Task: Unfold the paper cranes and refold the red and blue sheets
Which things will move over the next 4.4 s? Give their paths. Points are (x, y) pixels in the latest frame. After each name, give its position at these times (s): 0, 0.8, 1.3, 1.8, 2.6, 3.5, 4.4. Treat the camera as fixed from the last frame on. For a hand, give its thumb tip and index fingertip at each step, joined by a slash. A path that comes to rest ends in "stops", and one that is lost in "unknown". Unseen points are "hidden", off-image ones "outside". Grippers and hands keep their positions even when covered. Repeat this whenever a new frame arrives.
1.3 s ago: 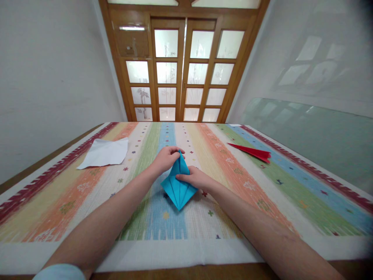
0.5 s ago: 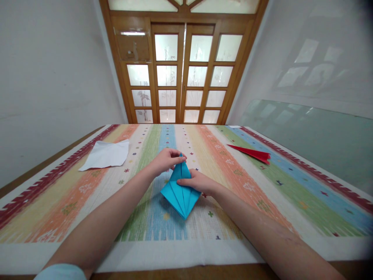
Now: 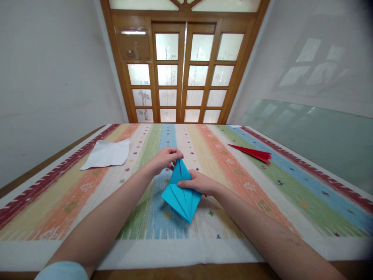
left hand: (186, 156)/(182, 158) (180, 161)/(179, 161) (176, 149)/(176, 151) (180, 161)/(181, 161) (179, 160)/(180, 160) (173, 165)/(169, 167) (181, 202)/(182, 196)
right hand: (178, 185)/(177, 184) (180, 193)/(178, 190) (181, 191)/(178, 189) (182, 193)/(178, 189) (179, 191)/(178, 190) (179, 177)/(172, 167) (189, 189)/(188, 191)

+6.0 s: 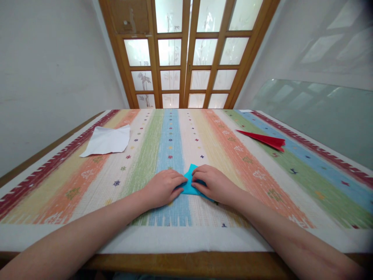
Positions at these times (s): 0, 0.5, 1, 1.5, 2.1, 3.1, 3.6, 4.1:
left hand: (185, 189)/(189, 185) (181, 197)/(191, 190) (181, 208)/(190, 191) (181, 224)/(192, 193) (181, 224)/(192, 195) (176, 211)/(171, 201) (172, 193)/(162, 194) (181, 217)/(190, 192)
right hand: (193, 184)/(193, 185) (193, 183)/(194, 184) (193, 183)/(193, 183) (192, 183)/(193, 184) (192, 183)/(193, 184) (192, 183)/(193, 183) (192, 183)/(193, 184) (199, 183)/(194, 177)

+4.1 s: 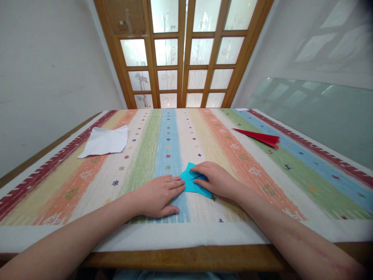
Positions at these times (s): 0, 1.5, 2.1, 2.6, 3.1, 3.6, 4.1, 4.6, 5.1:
blue folded origami paper: (190, 182) (191, 182) (190, 182) (190, 181) (192, 182) (195, 184) (202, 157) (179, 174) (182, 180)
left hand: (179, 214)/(188, 190) (176, 196)/(180, 193) (172, 204)/(162, 201) (170, 185)/(162, 188) (177, 191)/(181, 189) (175, 189)/(177, 192) (174, 184)/(175, 185) (170, 166)/(173, 167) (173, 170)/(176, 168)
right hand: (197, 180)/(191, 175) (199, 181)/(191, 171) (197, 182)/(192, 172) (198, 183)/(191, 171) (197, 177)/(194, 167) (200, 175)/(197, 161) (213, 159)/(211, 150) (190, 195)/(181, 197) (192, 175)/(197, 151)

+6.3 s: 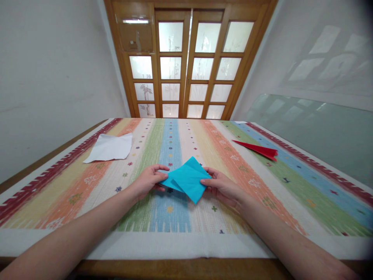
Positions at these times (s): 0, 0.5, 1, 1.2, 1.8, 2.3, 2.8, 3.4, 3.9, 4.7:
blue folded origami paper: (188, 180) (195, 189) (187, 201) (186, 201) (189, 196) (185, 184) (187, 187) (188, 183) (188, 183) (187, 193)
left hand: (171, 175)/(169, 171) (178, 183)/(179, 177) (176, 204)/(193, 200) (176, 205)/(191, 201) (175, 206)/(188, 209) (167, 191)/(181, 185) (175, 202)/(184, 200) (179, 203)/(183, 198) (181, 197)/(180, 198) (187, 222)/(196, 217)
right hand: (200, 180)/(198, 171) (202, 176)/(202, 162) (195, 184)/(192, 168) (196, 195)/(191, 191) (199, 199)/(191, 200) (196, 202)/(183, 202) (201, 210)/(190, 198) (197, 193)/(194, 195) (197, 191)/(197, 192) (196, 189)/(193, 192)

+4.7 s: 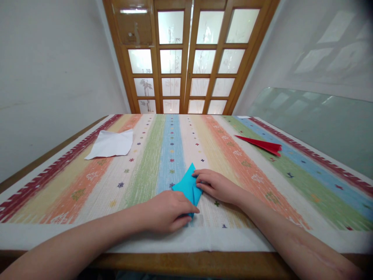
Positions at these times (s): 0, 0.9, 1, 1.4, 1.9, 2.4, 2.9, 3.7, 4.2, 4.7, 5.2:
blue folded origami paper: (189, 188) (190, 190) (190, 190) (190, 190) (192, 191) (192, 190) (193, 190) (184, 198) (186, 190) (186, 188) (189, 190)
left hand: (190, 217)/(198, 213) (185, 213)/(196, 213) (183, 214)/(195, 217) (180, 217)/(192, 223) (184, 205)/(195, 202) (189, 206)/(196, 198) (189, 204)/(197, 198) (186, 195)/(184, 193) (177, 187)/(184, 186) (183, 196)/(187, 185) (183, 210)/(192, 202)
right hand: (198, 185)/(195, 187) (195, 186)/(196, 188) (195, 186)/(196, 188) (195, 185)/(193, 178) (196, 184)/(193, 168) (203, 184)/(199, 163) (201, 191)/(194, 165) (197, 223)/(190, 203) (201, 196)/(193, 196) (194, 202)/(188, 195) (197, 193)/(196, 195)

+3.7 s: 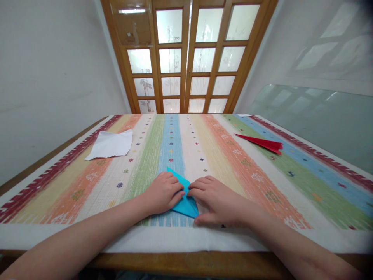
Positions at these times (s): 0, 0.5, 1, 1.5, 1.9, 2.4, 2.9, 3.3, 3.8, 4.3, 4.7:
blue folded origami paper: (183, 198) (185, 190) (185, 187) (188, 189) stops
left hand: (185, 194)/(183, 193) (176, 186)/(183, 185) (182, 195)/(186, 184) (181, 210)/(191, 202) (181, 208)/(188, 204) (180, 207)/(191, 199) (180, 207)/(191, 200) (180, 207)/(191, 199) (181, 208)/(192, 199) (180, 200)/(191, 193) (180, 202)/(190, 195)
right hand: (195, 223)/(189, 202) (200, 195)/(192, 195) (193, 201)/(187, 194) (196, 192)/(195, 195) (192, 191)/(194, 190) (190, 191)/(192, 192) (191, 188)/(193, 191) (191, 191)/(192, 191) (203, 189)/(201, 191) (197, 191)/(195, 191) (197, 202)/(193, 203)

